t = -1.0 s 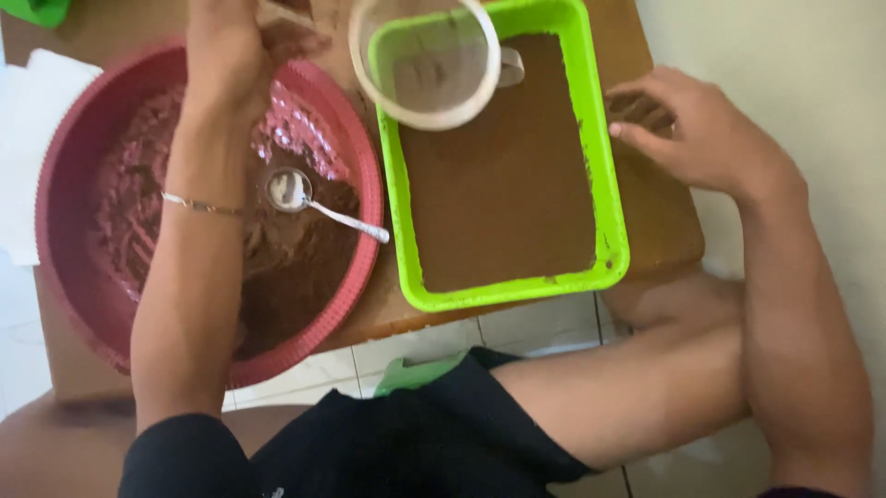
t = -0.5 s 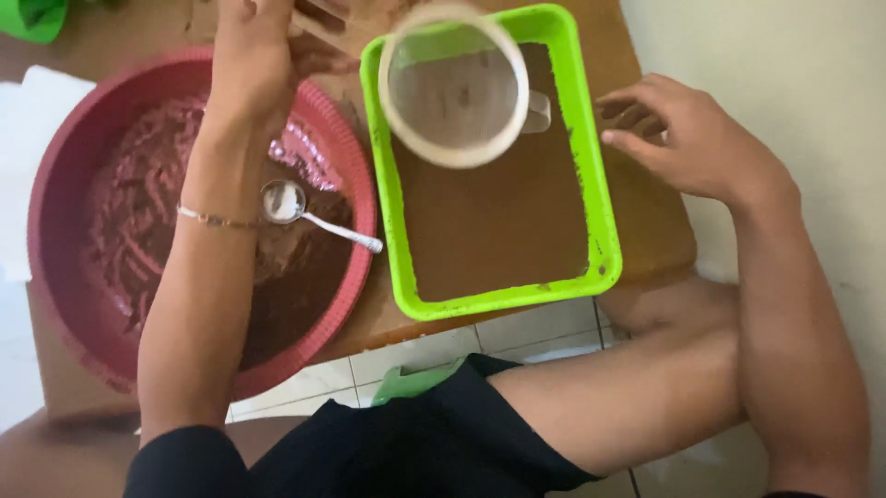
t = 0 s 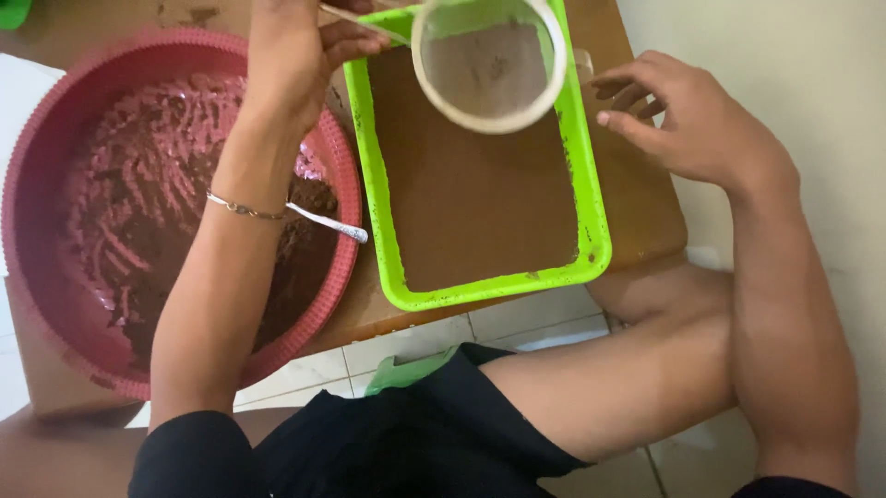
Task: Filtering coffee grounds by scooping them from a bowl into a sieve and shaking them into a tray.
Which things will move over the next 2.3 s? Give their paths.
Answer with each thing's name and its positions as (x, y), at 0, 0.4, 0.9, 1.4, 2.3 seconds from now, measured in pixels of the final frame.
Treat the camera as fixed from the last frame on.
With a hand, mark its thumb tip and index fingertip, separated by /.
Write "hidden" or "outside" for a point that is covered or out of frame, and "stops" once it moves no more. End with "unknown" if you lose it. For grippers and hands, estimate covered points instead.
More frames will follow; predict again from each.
metal mesh sieve with wire handle: (489, 58) (499, 39) (500, 44) (477, 50) outside
right hand: (612, 124)/(600, 90) (611, 124)/(601, 88) (614, 124)/(604, 88) (617, 118)/(607, 81) (420, 307)/(385, 259)

